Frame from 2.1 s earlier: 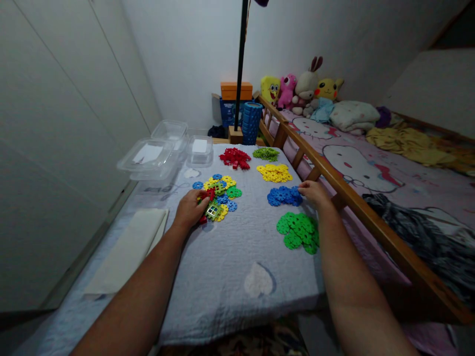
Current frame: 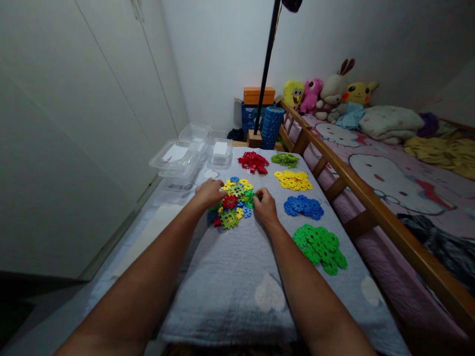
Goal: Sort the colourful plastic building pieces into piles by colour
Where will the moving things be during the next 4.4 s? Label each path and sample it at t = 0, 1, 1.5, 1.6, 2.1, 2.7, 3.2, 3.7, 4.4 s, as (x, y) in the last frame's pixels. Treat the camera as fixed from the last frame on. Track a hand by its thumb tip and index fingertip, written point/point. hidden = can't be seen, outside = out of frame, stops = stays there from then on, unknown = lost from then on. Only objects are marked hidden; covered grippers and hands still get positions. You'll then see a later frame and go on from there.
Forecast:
green flower disc: (251, 196) (261, 192) (313, 206) (325, 217) (327, 237) hidden hidden hidden hidden
green flower disc: hidden (251, 204) (251, 204) (251, 204) (251, 204) (251, 204) (251, 204) (264, 204) (304, 235)
left hand: (226, 192)/(225, 187) (251, 187)/(249, 182) (250, 197)/(247, 191) (248, 199)/(244, 192) (230, 212)/(223, 200) (227, 212)/(224, 202) stops
right hand: (255, 198)/(255, 196) (263, 192)/(266, 190) (315, 205)/(316, 203) (326, 217)/(326, 214) (328, 238)/(325, 235) (272, 221)/(269, 217) (252, 208)/(251, 197) (268, 204)/(266, 205) (305, 236)/(303, 236)

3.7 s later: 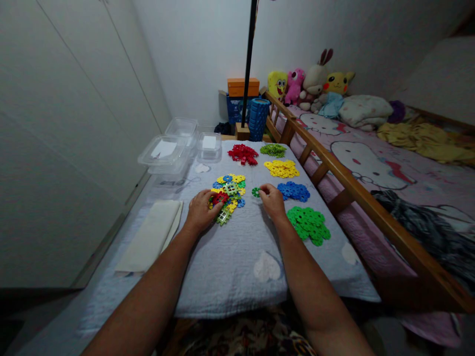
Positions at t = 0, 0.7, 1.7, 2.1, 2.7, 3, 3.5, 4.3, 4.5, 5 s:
green flower disc: (256, 192) (294, 216) hidden hidden hidden hidden hidden hidden hidden hidden
lime green square grid piece: (231, 189) (231, 189) (231, 188) (242, 179) (281, 155) (282, 154) (281, 152) hidden hidden hidden
right hand: (260, 192)/(258, 192) (295, 216)/(293, 217) (234, 192)/(236, 186) (245, 180)/(246, 175) (281, 153)/(284, 149) (283, 152)/(284, 148) (277, 146)/(281, 145) (279, 149)/(283, 147) (278, 147)/(281, 144) (239, 185)/(239, 185)

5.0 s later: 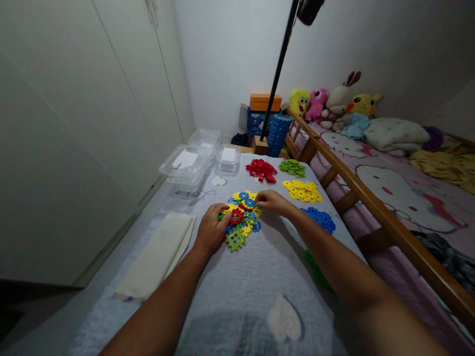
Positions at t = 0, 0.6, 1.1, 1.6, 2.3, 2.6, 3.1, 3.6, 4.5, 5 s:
lime green square grid piece: (250, 217) (257, 211) (299, 172) (297, 171) hidden hidden hidden hidden hidden hidden
lime green square grid piece: (235, 240) (235, 240) (235, 240) (235, 240) (235, 240) (235, 240) (235, 240) (246, 231) (306, 177) (303, 173)
left hand: (230, 212)/(231, 210) (231, 212)/(231, 210) (233, 213)/(232, 210) (233, 215)/(233, 211) (233, 216)/(233, 212) (229, 216)/(232, 210) (212, 201)/(223, 203) (211, 199)/(223, 201) (233, 245)/(233, 213) (234, 235)/(238, 215)
right hand: (257, 206)/(257, 206) (265, 218)/(263, 215) (294, 172)/(299, 171) (297, 168)/(301, 166) (298, 178)/(300, 174) (269, 203)/(267, 200) (243, 239)/(231, 223) (253, 226)/(254, 224) (301, 175)/(309, 173) unknown

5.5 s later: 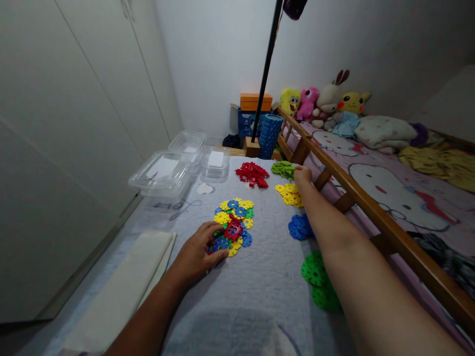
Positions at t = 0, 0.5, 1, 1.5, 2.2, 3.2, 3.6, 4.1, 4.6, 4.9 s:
blue flower disc: hidden hidden hidden hidden (242, 215) (324, 227) hidden hidden hidden hidden
blue flower disc: hidden hidden hidden hidden hidden (259, 226) (259, 226) (257, 224) (277, 224) (308, 222)
left hand: (225, 250)/(226, 230) (224, 266)/(227, 228) (231, 259)/(221, 220) (233, 253)/(228, 219) (227, 240)/(224, 222) (225, 238)/(222, 222) (218, 234)/(219, 221) (215, 233)/(216, 224) stops
right hand: (294, 171)/(292, 168) (260, 189)/(257, 187) (230, 212)/(230, 202) (240, 222)/(234, 219) (242, 214)/(238, 216) (329, 225)/(325, 221) (300, 219)/(296, 215) (261, 228)/(254, 216) (282, 223)/(276, 220) (313, 222)/(308, 217)

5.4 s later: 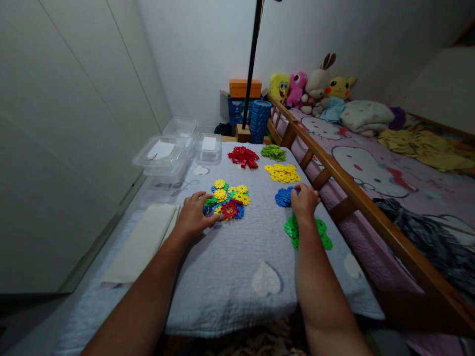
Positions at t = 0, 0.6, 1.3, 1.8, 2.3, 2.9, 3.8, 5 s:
flat red building piece: hidden (238, 203) (242, 181) (246, 167) (245, 166) hidden hidden hidden
red square grid piece: (229, 210) (229, 210) (229, 210) (229, 210) (229, 210) (228, 208) (247, 164) hidden
left hand: (220, 215)/(213, 198) (219, 218)/(214, 202) (216, 203)/(216, 199) (213, 202)/(214, 198) (212, 201)/(214, 198) (207, 199)/(208, 195) (206, 198)/(208, 195) (201, 198)/(206, 193)
right hand: (296, 190)/(294, 189) (240, 204)/(240, 203) (247, 187)/(246, 186) (249, 172)/(249, 171) (247, 172)/(246, 172) (231, 204)/(230, 199) (247, 163)/(252, 163) (222, 212)/(218, 209)

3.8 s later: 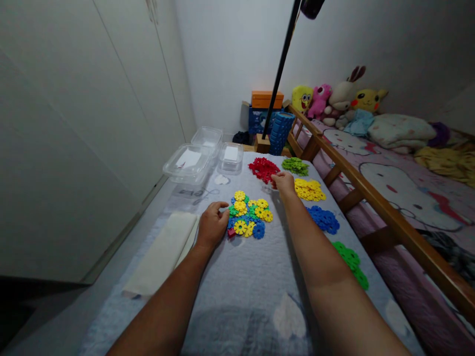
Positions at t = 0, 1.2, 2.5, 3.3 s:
small red building piece: (232, 233) (232, 233) (272, 177) hidden
left hand: (227, 211)/(229, 207) (222, 210)/(227, 205) (224, 211)/(227, 207) (245, 230)/(236, 204)
right hand: (269, 177)/(275, 176) (242, 228)/(239, 224) (270, 174)/(273, 170) (265, 212)/(259, 203)

